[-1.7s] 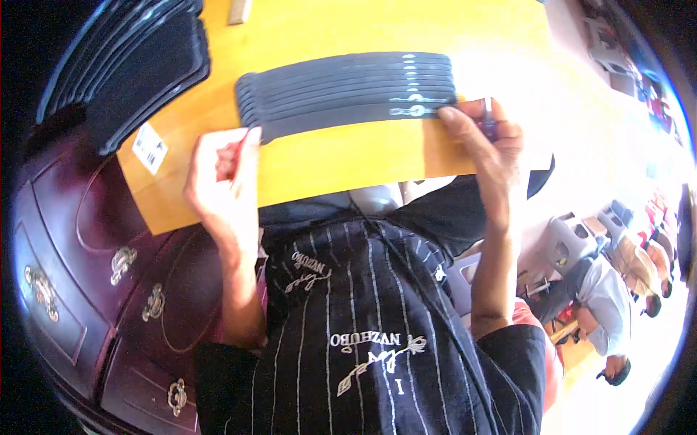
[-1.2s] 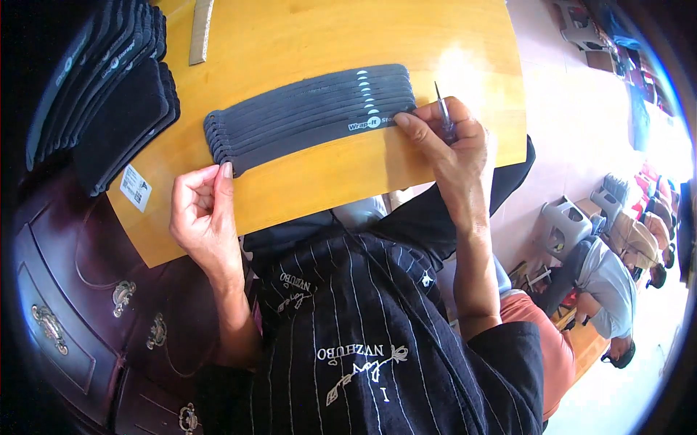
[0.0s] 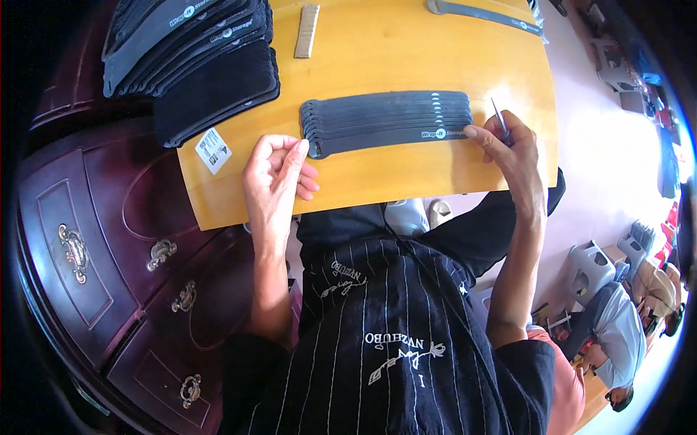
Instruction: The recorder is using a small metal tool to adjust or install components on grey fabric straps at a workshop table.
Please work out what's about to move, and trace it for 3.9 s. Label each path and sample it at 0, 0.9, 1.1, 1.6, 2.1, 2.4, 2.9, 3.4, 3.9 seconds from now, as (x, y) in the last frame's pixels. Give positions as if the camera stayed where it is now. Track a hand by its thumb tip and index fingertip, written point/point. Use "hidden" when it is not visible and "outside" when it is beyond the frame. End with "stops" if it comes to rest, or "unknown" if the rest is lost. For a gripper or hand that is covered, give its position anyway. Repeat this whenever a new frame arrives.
small purple-handled metal tool: (501, 123) (500, 24) (528, 81) (483, 196) (499, 161) (506, 146) (506, 144) (504, 148) (495, 143)
single grey fabric strap: (487, 15) (494, 26) (490, 63) (403, 199) (387, 165) (388, 150) (386, 149) (391, 147) (397, 144)
left hand: (310, 145)/(307, 150) (364, 178)/(366, 175) (383, 192)/(384, 182) (343, 200)/(347, 188) (312, 173)/(312, 160) (317, 161)/(309, 156) (314, 158)/(307, 156) (312, 156)/(304, 157) (308, 158)/(299, 160)
right hand: (466, 127)/(478, 137) (490, 33)/(495, 30) (507, 84)/(514, 81) (459, 205)/(470, 195) (471, 168)/(474, 166) (477, 151)/(481, 152) (477, 151)/(481, 150) (472, 148)/(475, 150) (461, 143)/(469, 149)

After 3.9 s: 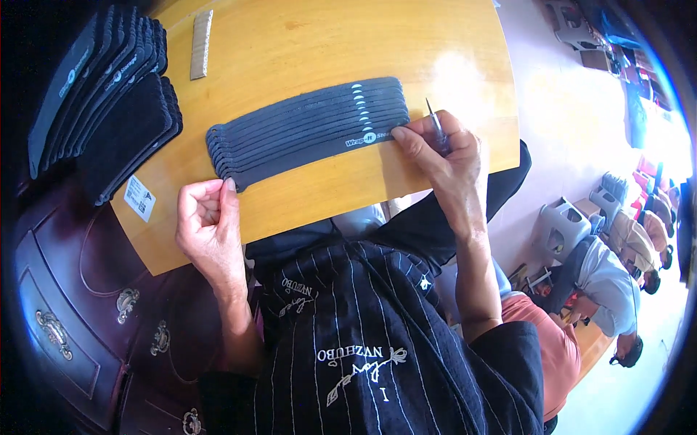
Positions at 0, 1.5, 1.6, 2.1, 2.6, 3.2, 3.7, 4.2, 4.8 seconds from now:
small purple-handled metal tool: (438, 127) (337, 148) (293, 138) (380, 97) (412, 76) (396, 90) (493, 137) (433, 125) (399, 89)
left hand: (229, 183)/(221, 188) (240, 170)/(255, 168) (233, 153)/(252, 151) (210, 159)/(236, 149) (323, 150)/(324, 92) (322, 141)/(316, 88) (418, 123)/(411, 67) (309, 159)/(285, 90) unknown
right hand: (396, 134)/(407, 137) (310, 163)/(332, 174) (273, 154)/(299, 163) (345, 115)/(357, 139) (378, 85)/(390, 118) (390, 92)/(403, 97) (485, 137)/(458, 145) (427, 121)/(431, 125) (377, 102)/(410, 86)

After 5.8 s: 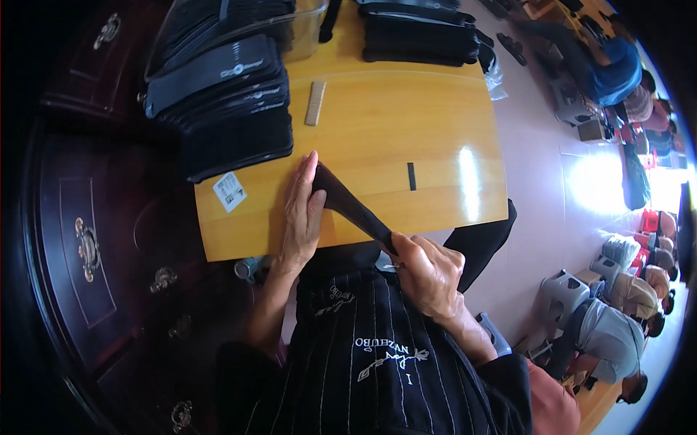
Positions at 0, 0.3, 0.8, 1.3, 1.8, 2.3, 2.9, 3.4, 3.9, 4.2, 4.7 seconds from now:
small purple-handled metal tool: (437, 189) (454, 197) (482, 213) (466, 205) (442, 193) (457, 206) (436, 238) (447, 208) (435, 220) (450, 219) (449, 203)
set of overlapping grey straps: (355, 211) (371, 234) (404, 219) (387, 202) (404, 247) (423, 265) (411, 262) (412, 260) (419, 276) (429, 278) (430, 252)
left hand: (325, 190)/(312, 154) (298, 194)/(304, 173) (333, 189)/(348, 200) (335, 181)/(335, 167) (387, 218)/(379, 188) (398, 230)/(413, 221) (390, 239)/(397, 231) (391, 231)/(395, 226) (399, 249)/(400, 229) (408, 254)/(408, 240) (413, 311)/(437, 308)
right hand: (397, 248)/(399, 238) (428, 273)/(440, 265) (467, 214)/(468, 213) (440, 228)/(448, 224) (422, 208)/(412, 210) (434, 229)/(421, 228) (427, 244)/(424, 239) (430, 215)/(415, 221) (423, 236)/(410, 248) (436, 230)/(426, 242) (430, 212)/(421, 224)

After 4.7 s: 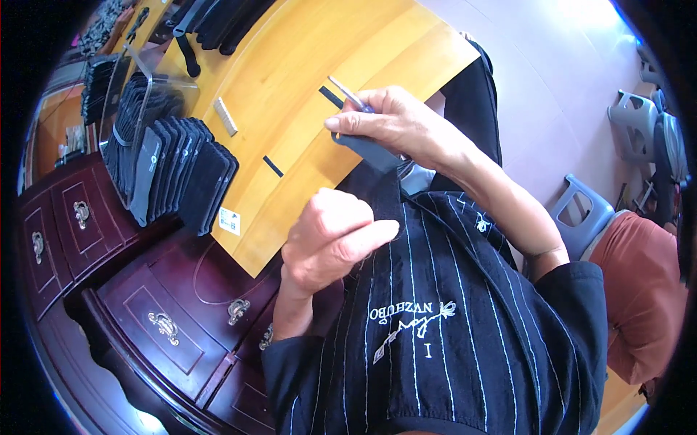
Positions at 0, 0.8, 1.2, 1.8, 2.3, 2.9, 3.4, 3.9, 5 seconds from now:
small purple-handled metal tool: (351, 96) (318, 92) (323, 84) (386, 115) (370, 116) (390, 123) (390, 124) (396, 115) (407, 63)
set of overlapping grey straps: (381, 157) (358, 181) (357, 182) (356, 190) (365, 210) (354, 204) (344, 199) (342, 194) (312, 124)
left hand: (385, 236)/(392, 224) (297, 154)/(279, 149) (298, 152)/(281, 147) (293, 151)/(280, 144) (335, 174)/(320, 165) (332, 173)/(310, 160) (325, 152)/(292, 121) (303, 143)/(297, 131) (237, 133)/(258, 129)
right hand: (329, 123)/(347, 137) (286, 122)/(297, 140) (286, 123)/(298, 137) (341, 143)/(349, 153) (329, 150)/(349, 158) (328, 149)/(353, 156) (334, 136)/(346, 157) (342, 132)/(346, 151) (374, 85)/(386, 98)

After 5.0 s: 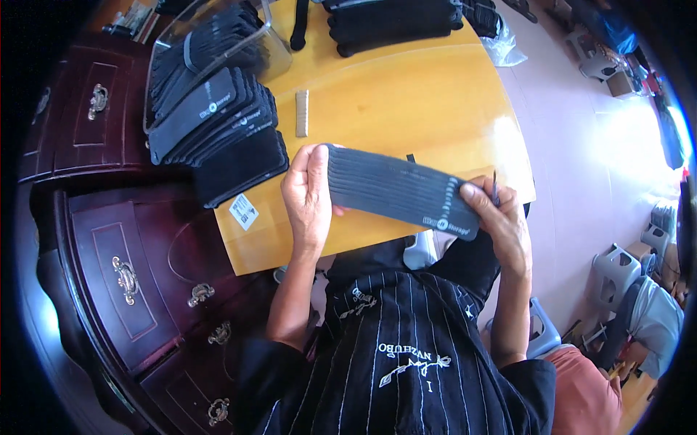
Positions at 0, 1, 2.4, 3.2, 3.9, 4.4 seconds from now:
small purple-handled metal tool: (494, 188) (510, 197) (503, 139) (500, 133) (419, 181) (316, 159)
set of overlapping grey straps: (396, 188) (420, 183) (413, 147) (417, 147) (311, 228) (241, 214)
left hand: (325, 148)/(343, 157) (382, 163)/(385, 140) (354, 180)/(317, 148) (356, 180)/(320, 149) (247, 222)/(267, 214) (187, 222)/(206, 215)
right hand: (463, 189)/(460, 201) (482, 199)/(486, 204) (477, 140)/(477, 151) (476, 136)/(474, 143) (380, 199)/(388, 198) (288, 182)/(304, 174)

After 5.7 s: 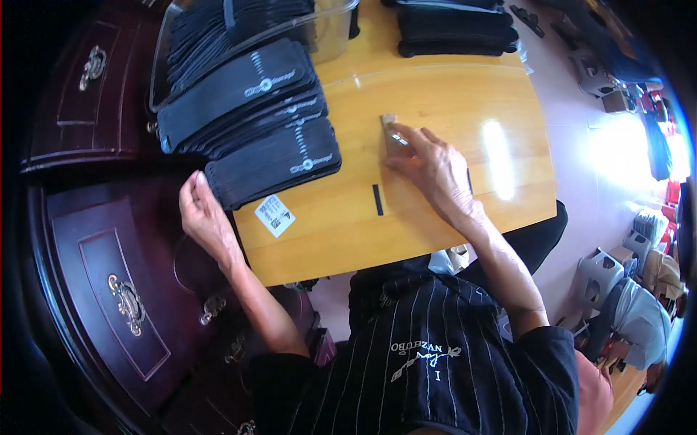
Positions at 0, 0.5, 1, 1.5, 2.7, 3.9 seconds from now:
small purple-handled metal tool: (399, 138) (428, 66) (516, 40) (516, 40) (518, 38) (474, 19)
small stacked bunch of dark grey straps: hidden hidden hidden (464, 31) (476, 27) outside
left hand: (201, 177)/(197, 175) (293, 204)/(296, 193) (442, 93)/(440, 79) (481, 43)/(490, 26) (492, 38)/(484, 22) outside
right hand: (396, 164)/(399, 130) (421, 80)/(427, 62) (505, 44)/(513, 34) (501, 44)/(509, 37) (508, 39)/(510, 26) (473, 23)/(472, 15)

